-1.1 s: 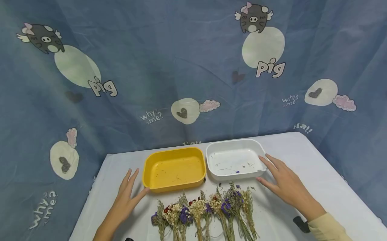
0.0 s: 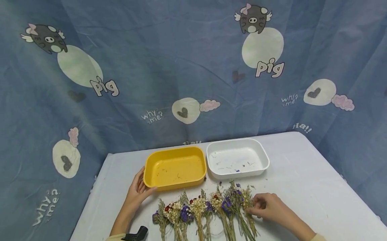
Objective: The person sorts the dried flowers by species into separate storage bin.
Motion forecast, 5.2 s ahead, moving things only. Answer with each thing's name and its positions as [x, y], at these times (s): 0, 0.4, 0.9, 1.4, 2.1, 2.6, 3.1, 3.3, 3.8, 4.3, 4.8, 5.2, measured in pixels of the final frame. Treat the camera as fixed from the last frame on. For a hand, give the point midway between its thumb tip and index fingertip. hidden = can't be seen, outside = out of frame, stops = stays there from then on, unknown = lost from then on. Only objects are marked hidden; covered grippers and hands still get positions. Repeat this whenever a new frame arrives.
cream dried flower bunch: [248, 208] [248, 208] [250, 204] [251, 198] [257, 190] [257, 184] [260, 181] [263, 180] [268, 179] [265, 180] [248, 179] [233, 175]
purple dried flower bunch: [239, 207] [239, 207] [239, 207] [236, 207] [237, 206] [237, 205] [238, 199] [239, 198] [247, 195] [253, 202] stops
right hand: [242, 208] [243, 211] [245, 206] [245, 199] [252, 191] [252, 185] [256, 182] [259, 182] [265, 180] [262, 181] [245, 180] [230, 178]

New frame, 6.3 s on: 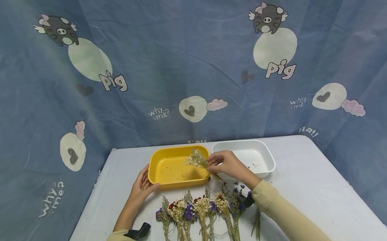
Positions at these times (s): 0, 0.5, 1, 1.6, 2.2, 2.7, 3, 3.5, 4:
cream dried flower bunch: [203, 163] [188, 159] [178, 159] [177, 163] [176, 166] stops
right hand: [200, 165] [186, 161] [176, 160] [176, 164] [177, 169] [174, 167] [174, 166] [183, 167] [197, 177]

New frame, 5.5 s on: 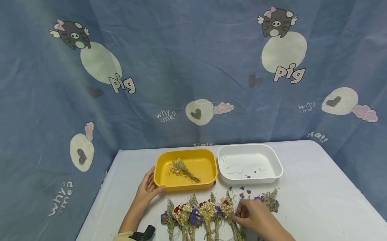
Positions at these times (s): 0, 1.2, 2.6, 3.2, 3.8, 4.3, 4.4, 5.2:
cream and red dried flower bunch: [230, 216] [230, 217] [229, 214] [231, 213] [231, 208] [229, 205] [228, 203] [222, 189]
right hand: [229, 217] [226, 222] [229, 224] [228, 221] [227, 213] [227, 208] [226, 206] [220, 192]

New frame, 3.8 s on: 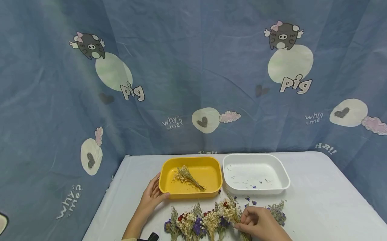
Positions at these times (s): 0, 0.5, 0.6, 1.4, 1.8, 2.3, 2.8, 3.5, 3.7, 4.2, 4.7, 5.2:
cream and red dried flower bunch: [235, 218] [234, 215] [233, 212] [227, 197] [224, 194] [220, 187] [214, 181] [207, 170] [202, 169] [197, 169] [195, 173] [195, 174]
right hand: [232, 223] [232, 218] [231, 216] [225, 201] [219, 196] [215, 189] [210, 184] [203, 174] [200, 172] [193, 170] [193, 174] [192, 177]

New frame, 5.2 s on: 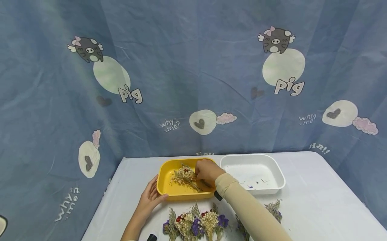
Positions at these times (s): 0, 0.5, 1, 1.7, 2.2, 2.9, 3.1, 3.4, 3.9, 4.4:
right hand: [190, 178] [190, 176] [192, 174] [197, 185] [201, 203] [205, 230] [206, 234] [206, 237] stops

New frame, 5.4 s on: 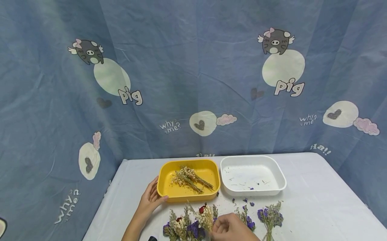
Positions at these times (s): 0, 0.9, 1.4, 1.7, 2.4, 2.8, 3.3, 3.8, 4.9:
cream and red dried flower bunch: [208, 223] [212, 199] [212, 183] [209, 178] [201, 169] [200, 170] [198, 172] stops
right hand: [206, 232] [209, 206] [209, 189] [207, 183] [200, 172] [199, 171] [198, 172] [197, 177] [197, 175]

